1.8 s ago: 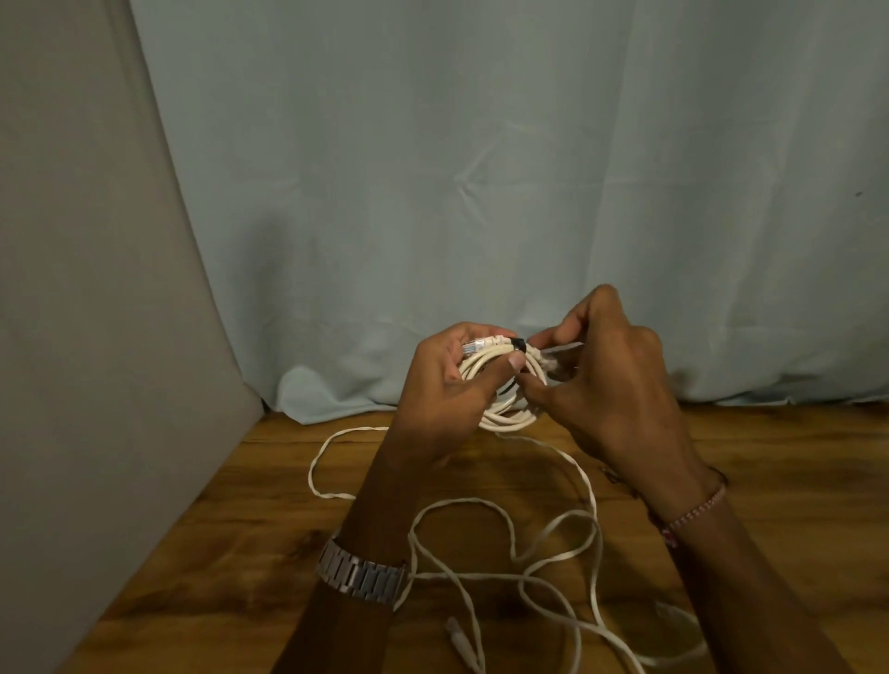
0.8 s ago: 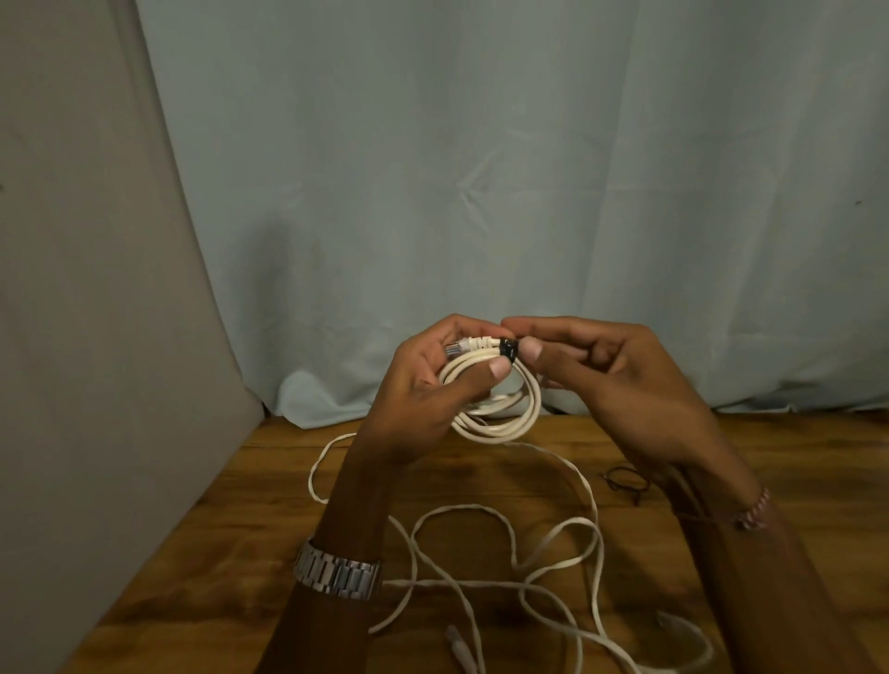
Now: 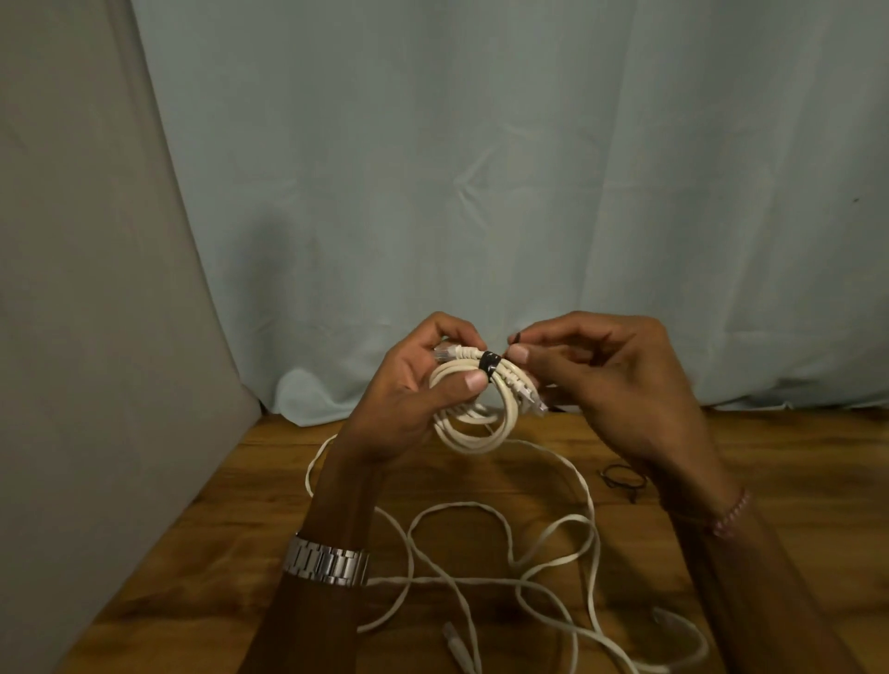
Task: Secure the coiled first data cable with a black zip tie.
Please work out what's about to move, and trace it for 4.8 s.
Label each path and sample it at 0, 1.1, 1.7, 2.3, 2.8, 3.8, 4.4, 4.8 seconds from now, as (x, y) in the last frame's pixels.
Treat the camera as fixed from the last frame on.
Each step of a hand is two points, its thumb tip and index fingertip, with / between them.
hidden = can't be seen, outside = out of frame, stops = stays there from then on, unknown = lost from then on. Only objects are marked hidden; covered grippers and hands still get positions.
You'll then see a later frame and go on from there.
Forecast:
coiled white data cable: (476, 397) (468, 403) (470, 412) (482, 420) (477, 395) (483, 404) (486, 397) (495, 398)
black zip tie: (490, 361) (490, 372) (504, 388) (517, 398) (509, 373) (517, 373) (519, 372) (529, 379)
left hand: (488, 372)/(483, 342) (487, 384)/(480, 350) (498, 398)/(496, 373) (514, 412)/(505, 379) (512, 393)/(494, 352) (513, 407)/(498, 349) (504, 372)/(502, 350) (517, 380)/(510, 358)
right hand: (521, 351)/(514, 338) (510, 368)/(496, 352) (517, 384)/(509, 358) (527, 392)/(546, 342) (518, 375)/(535, 330) (511, 396)/(529, 356) (523, 358)/(517, 343) (528, 350)/(522, 357)

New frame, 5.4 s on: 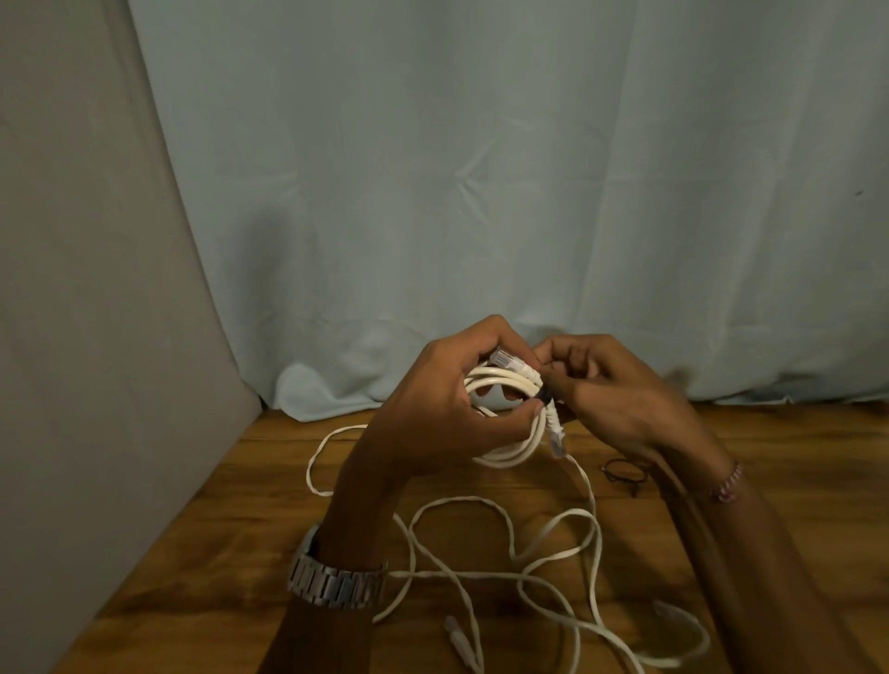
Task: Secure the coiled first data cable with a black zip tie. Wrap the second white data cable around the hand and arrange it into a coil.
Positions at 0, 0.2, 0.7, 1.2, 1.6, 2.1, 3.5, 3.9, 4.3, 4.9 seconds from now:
coiled white data cable: (508, 409) (505, 414) (490, 406) (498, 387) (561, 412) (674, 473) (758, 606) stops
black zip tie: (545, 393) (544, 400) (532, 382) (516, 358) (566, 378) (662, 430) (757, 553) stops
twisted white data cable: (464, 575) (464, 575) (464, 575) (464, 575) (464, 575) (464, 575) (499, 577) (438, 533) (419, 543) (403, 480)
left hand: (540, 402)/(533, 366) (536, 408)/(531, 374) (515, 388)/(511, 359) (493, 353)/(494, 333) (533, 400)/(534, 384) (617, 464)/(607, 417) (574, 490)/(560, 506) (469, 320)/(475, 338) (466, 291)/(460, 337) (421, 334)/(402, 376)
right hand: (525, 368)/(515, 386) (524, 384)/(507, 397) (534, 345)/(512, 351) (528, 382)/(525, 350) (576, 402)/(571, 385) (654, 457)/(647, 422) (571, 528)/(577, 516) (511, 450)/(509, 464) (496, 360)/(521, 275) (635, 221)/(623, 221)

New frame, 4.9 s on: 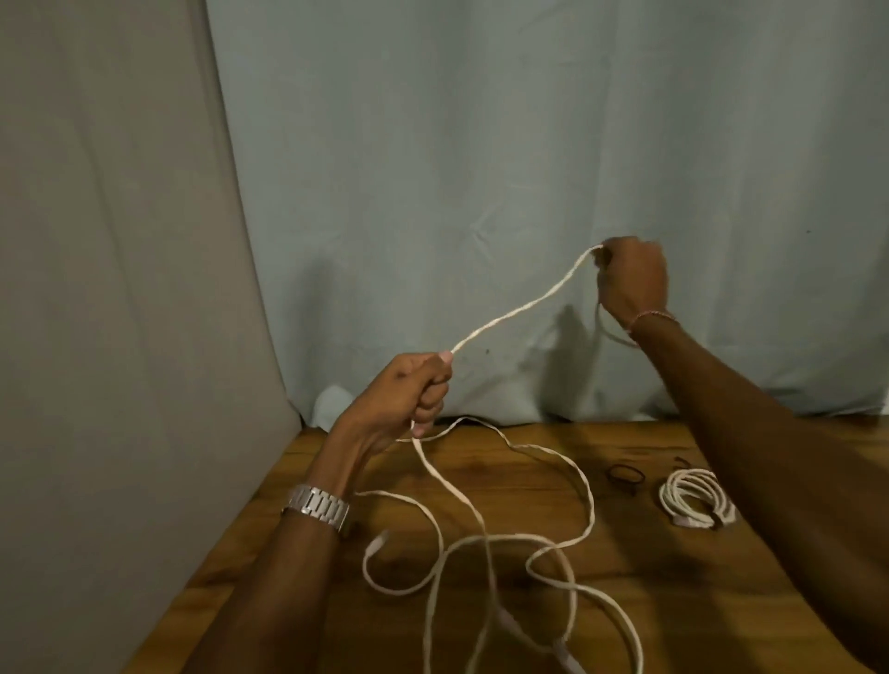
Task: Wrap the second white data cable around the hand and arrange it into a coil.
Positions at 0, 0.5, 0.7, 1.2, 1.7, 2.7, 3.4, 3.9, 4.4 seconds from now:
twisted white data cable: (433, 470) (447, 423) (455, 425) (481, 338) (467, 408) (463, 365) (489, 330) (450, 392) (483, 404)
left hand: (447, 351)/(434, 381) (445, 315)/(443, 340) (461, 319)/(458, 346) (478, 315)/(482, 356) (481, 323)/(478, 341) (482, 312)/(476, 327) (500, 342)/(491, 353) (469, 309)/(461, 320) (483, 345)/(476, 348)
right hand: (614, 260)/(605, 260) (501, 422)/(533, 421) (487, 347)/(480, 299) (569, 271)/(571, 264) (482, 320)/(467, 312) (479, 309)/(457, 293) (521, 253)/(505, 249) (459, 302)/(443, 288) (509, 314)/(505, 311)

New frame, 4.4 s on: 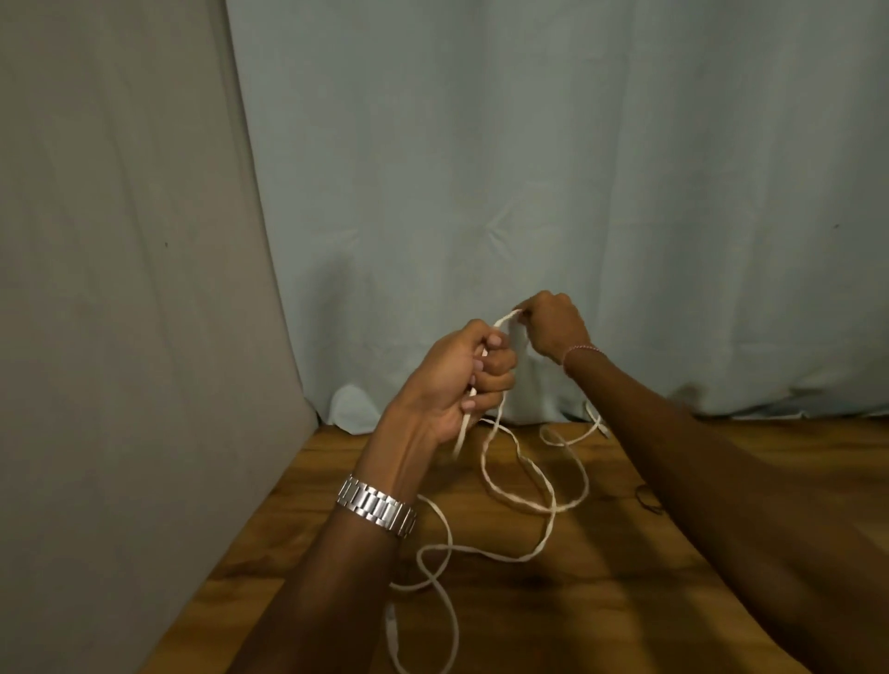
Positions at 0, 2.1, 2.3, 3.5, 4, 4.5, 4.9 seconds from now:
twisted white data cable: (497, 403) (499, 449) (460, 377) (463, 377) (452, 371) (446, 378) (468, 370)
left hand: (498, 344)/(491, 347) (462, 315)/(504, 325) (455, 318)/(493, 320) (481, 341)/(524, 355) (457, 329)/(478, 308) (435, 328)/(457, 342) (466, 331)/(484, 370)
right hand: (524, 312)/(519, 310) (475, 390)/(470, 380) (468, 409)/(464, 410) (480, 339)/(457, 321) (457, 424)/(459, 427) (469, 406)/(476, 399) (481, 332)/(481, 316)

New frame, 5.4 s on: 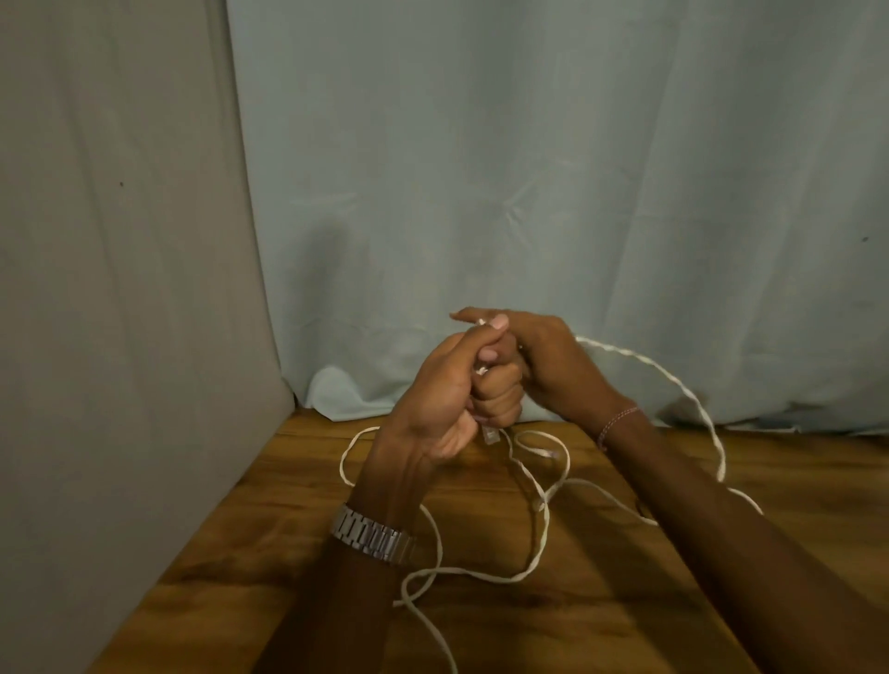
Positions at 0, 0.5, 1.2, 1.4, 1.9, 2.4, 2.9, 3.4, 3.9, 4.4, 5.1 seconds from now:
twisted white data cable: (485, 370) (481, 386) (493, 387) (506, 394) (479, 390) (465, 370) (480, 389) (476, 360) (488, 368) (454, 359) (490, 377)
left hand: (505, 321)/(490, 360) (486, 330)/(530, 347) (499, 329)/(531, 401) (524, 331)/(522, 402) (497, 315)/(485, 364) (445, 307)/(461, 341) (487, 319)/(512, 378) (515, 341)/(497, 377) (506, 315)/(504, 368) (442, 293)/(453, 333) (492, 310)/(513, 375)
right hand: (489, 335)/(463, 323) (489, 427)/(484, 432) (521, 327)/(518, 317) (511, 277)/(519, 275) (483, 396)/(483, 366) (473, 441)/(475, 448) (514, 370)/(499, 356) (525, 318)/(504, 306) (491, 369)/(460, 346) (487, 466)/(470, 443) (538, 329)/(510, 319)

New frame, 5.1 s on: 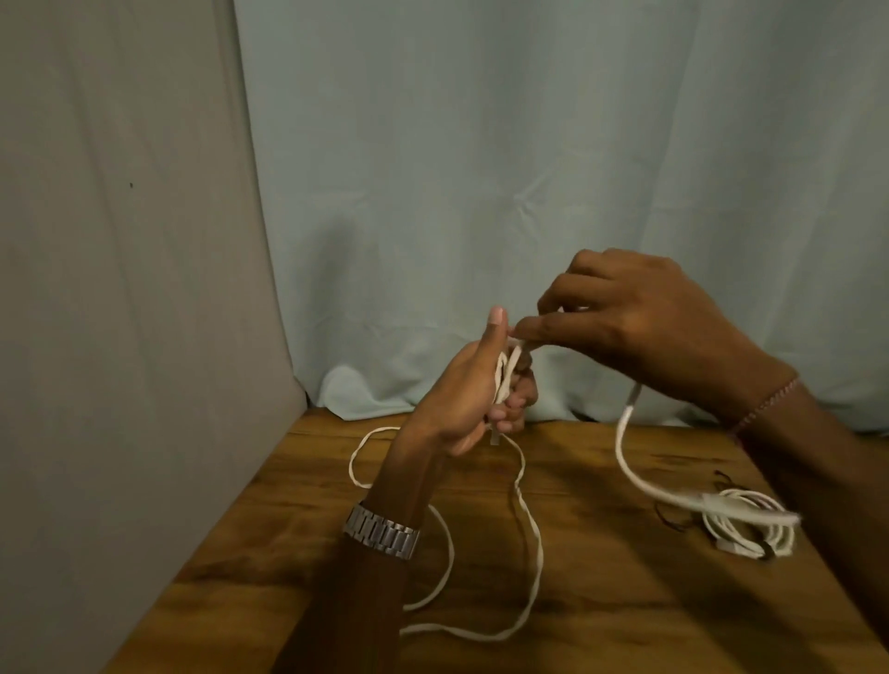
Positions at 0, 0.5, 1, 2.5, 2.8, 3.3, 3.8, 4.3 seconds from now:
twisted white data cable: (504, 377) (502, 372) (482, 375) (501, 371) (490, 354) (482, 366) (506, 358) (508, 370)
left hand: (506, 308)/(528, 375) (520, 317)/(512, 367) (487, 315)/(528, 338) (497, 312)/(506, 360) (487, 304)/(498, 351) (455, 298)/(480, 343) (491, 292)/(518, 350) (490, 298)/(522, 358)
right hand: (554, 327)/(525, 317) (515, 346)/(493, 338) (504, 444)/(509, 433) (514, 403)/(500, 404) (524, 396)/(526, 378) (526, 402)/(503, 368) (523, 389)/(525, 391) (505, 404)/(513, 381)

